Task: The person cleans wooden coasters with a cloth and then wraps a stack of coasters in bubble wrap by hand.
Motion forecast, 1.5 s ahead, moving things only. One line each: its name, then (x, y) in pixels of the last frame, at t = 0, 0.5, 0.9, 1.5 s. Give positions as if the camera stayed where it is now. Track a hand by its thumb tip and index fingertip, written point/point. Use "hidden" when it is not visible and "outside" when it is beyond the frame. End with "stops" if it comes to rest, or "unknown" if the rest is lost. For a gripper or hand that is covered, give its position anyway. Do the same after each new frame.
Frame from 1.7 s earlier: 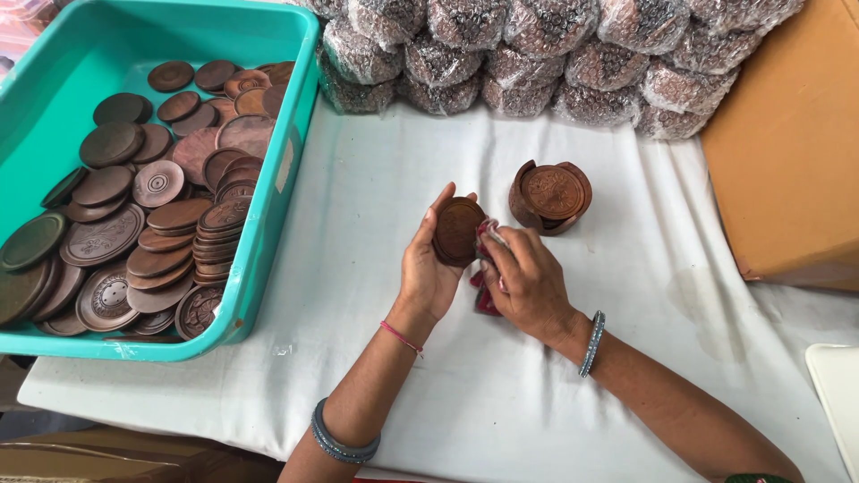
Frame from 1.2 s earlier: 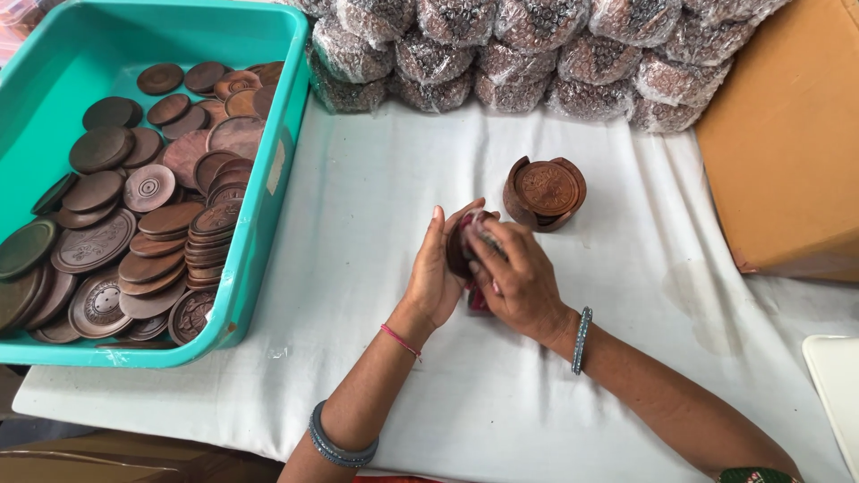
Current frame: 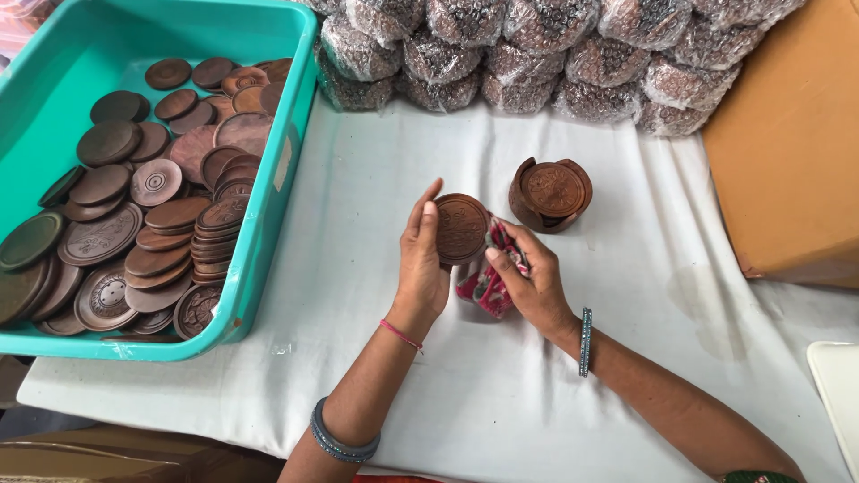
round wooden coaster: (458, 228) (469, 252) (457, 241) (466, 250)
red patterned cloth: (491, 279) (477, 294) (483, 285) (487, 292)
left hand: (432, 205)/(444, 185) (456, 214)/(474, 202) (423, 208)/(469, 192) (453, 217)/(473, 201)
right hand: (491, 251)/(488, 224) (471, 273)/(472, 227) (476, 268)/(479, 230) (482, 267)/(482, 233)

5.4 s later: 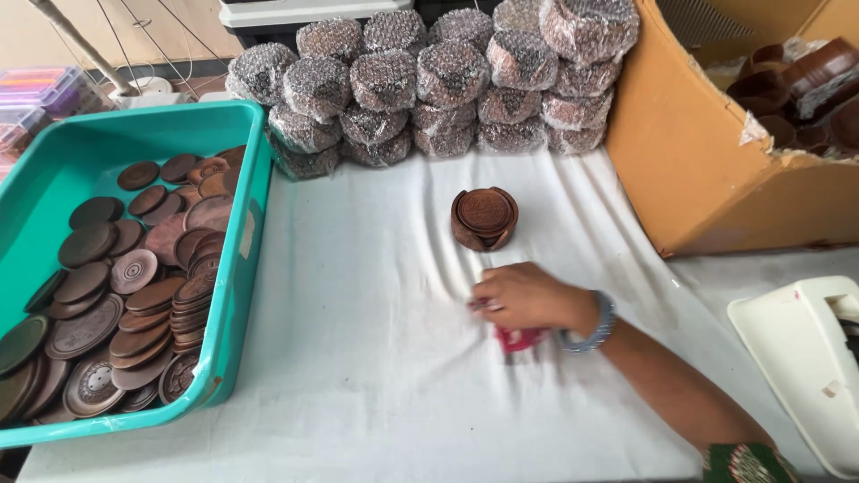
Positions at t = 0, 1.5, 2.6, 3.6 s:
red patterned cloth: (518, 333) (612, 290) stops
wooden holder with stacked coasters: (483, 217) (450, 228) (464, 258) (479, 255)
right hand: (481, 313)/(481, 303) (443, 265)/(464, 190) (462, 299)/(469, 219) (569, 331)/(569, 306)

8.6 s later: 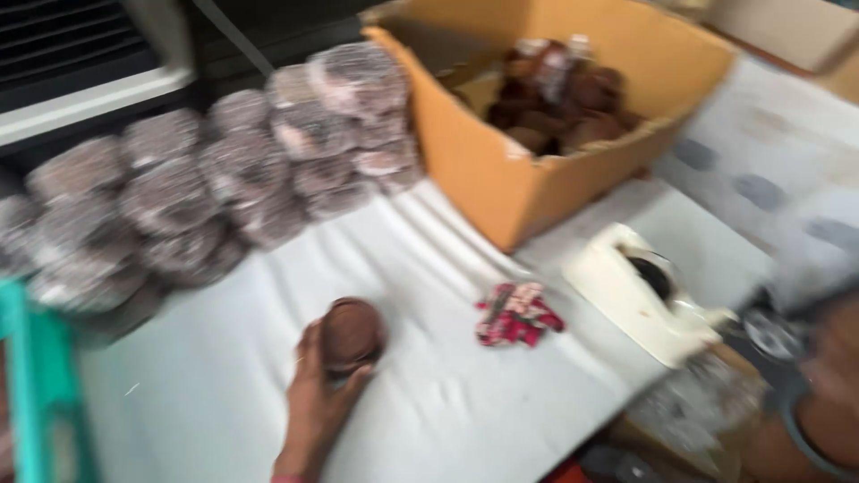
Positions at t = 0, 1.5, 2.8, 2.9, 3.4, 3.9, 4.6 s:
bubble wrap sheet: hidden (768, 420) (369, 334) (366, 334) (366, 345) (353, 385) (351, 388)
left hand: (369, 370)/(315, 318) (350, 377)/(307, 322) (278, 390)/(334, 351) (287, 402)/(326, 351) (296, 377)/(323, 369) (336, 383)/(343, 407) (308, 378)/(331, 382)

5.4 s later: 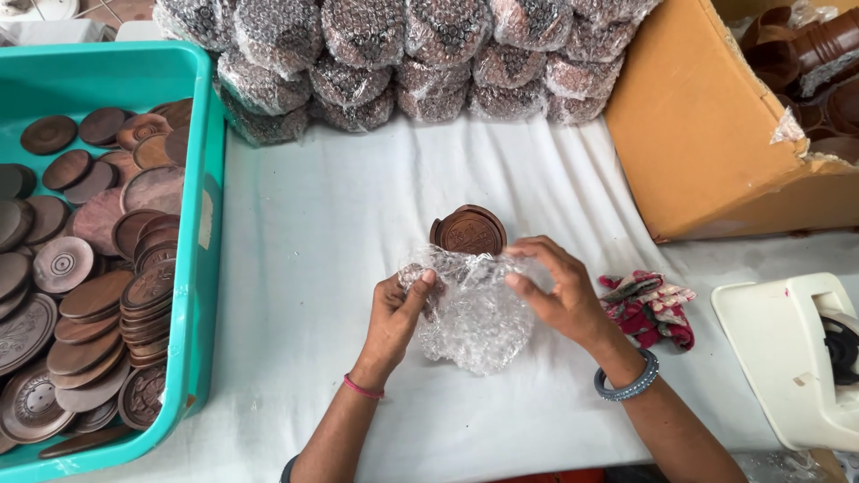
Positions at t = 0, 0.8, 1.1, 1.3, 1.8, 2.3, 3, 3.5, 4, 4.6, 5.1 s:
bubble wrap sheet: (474, 309) (465, 319) (469, 331) (469, 320) (513, 295) (482, 264) (470, 260) (475, 270) (477, 275) stops
left hand: (431, 275)/(441, 294) (435, 290)/(435, 275) (423, 277)/(411, 279) (411, 273)/(408, 288) (459, 316)/(454, 276) (427, 271)/(418, 266) (426, 273)/(409, 276) (437, 285)/(402, 244) (448, 293)/(445, 287) (418, 282)/(408, 255) (469, 308)/(469, 303)
right hand: (508, 268)/(511, 258) (495, 289)/(497, 293) (502, 284)/(501, 290) (524, 261)/(521, 268) (572, 222)/(565, 225) (503, 333)/(520, 312) (497, 293)/(499, 285) (527, 270)/(525, 267) (515, 275)/(515, 273) (537, 259)/(537, 258) (517, 273)/(519, 272)

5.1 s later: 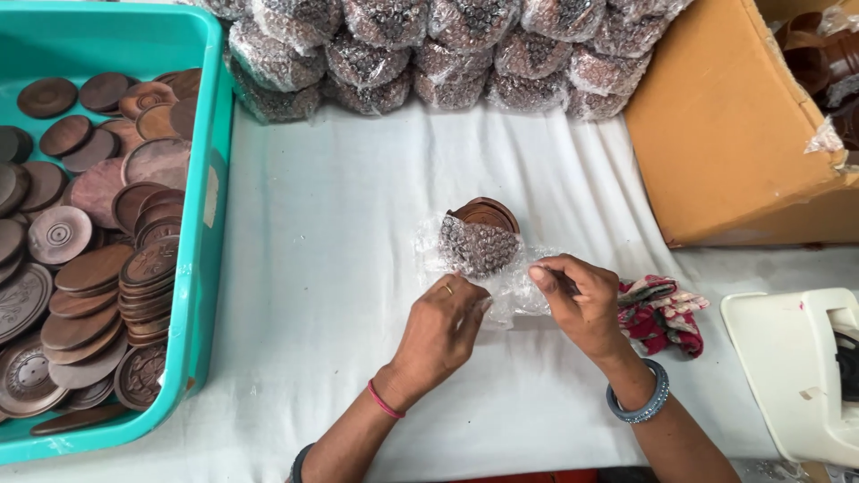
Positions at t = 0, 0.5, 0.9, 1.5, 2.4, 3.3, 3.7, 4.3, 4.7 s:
bubble wrap sheet: (494, 272) (509, 265) (502, 285) (465, 311) (462, 317) (475, 316) (485, 255) (473, 237) (474, 242)
left hand: (483, 303)/(484, 298) (458, 286)/(456, 290) (436, 319)/(439, 309) (459, 293)/(412, 223) (437, 263)/(403, 214) (427, 266)/(394, 207) (426, 253)/(412, 237) (418, 238)/(395, 230) (412, 234)/(389, 229)
right hand: (534, 271)/(535, 270) (614, 221)/(606, 223) (617, 269)/(602, 271) (518, 281)/(526, 255) (528, 261)/(529, 263) (558, 248)/(557, 229) (559, 188)/(559, 173) (520, 214)/(542, 183) (558, 225)/(546, 194)

